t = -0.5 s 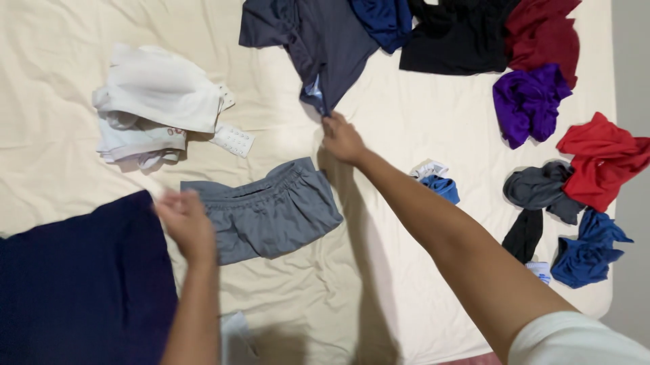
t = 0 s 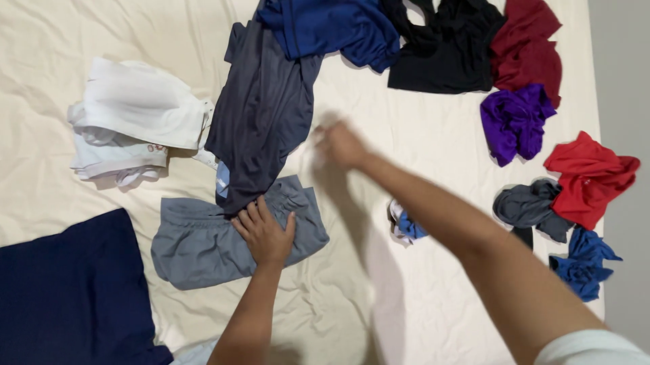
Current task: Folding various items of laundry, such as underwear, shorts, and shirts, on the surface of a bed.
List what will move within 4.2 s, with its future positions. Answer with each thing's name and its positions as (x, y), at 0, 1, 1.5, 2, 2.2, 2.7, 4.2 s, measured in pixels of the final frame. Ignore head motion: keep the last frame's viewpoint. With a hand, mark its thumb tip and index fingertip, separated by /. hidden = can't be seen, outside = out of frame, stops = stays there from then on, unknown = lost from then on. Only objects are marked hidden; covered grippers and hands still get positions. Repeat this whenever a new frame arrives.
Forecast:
navy blue underwear: (330, 27) (371, 248) outside outside outside outside outside
left hand: (292, 213)/(258, 196) (340, 284)/(330, 248) outside outside outside outside outside
right hand: (320, 156)/(320, 142) (354, 296)/(346, 276) outside outside outside outside outside

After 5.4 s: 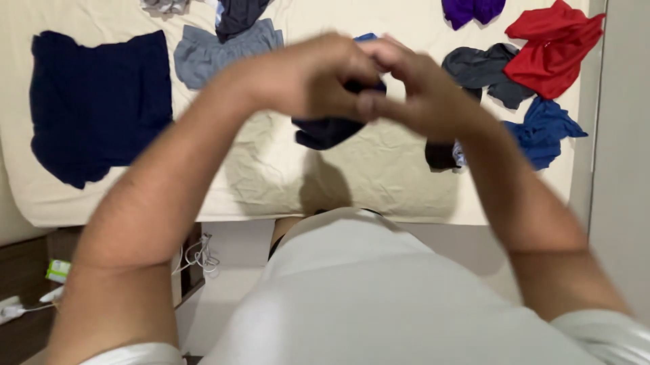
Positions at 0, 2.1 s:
navy blue underwear: (337, 117) (306, 60)
left hand: (370, 113)/(347, 101) (252, 89)/(255, 86)

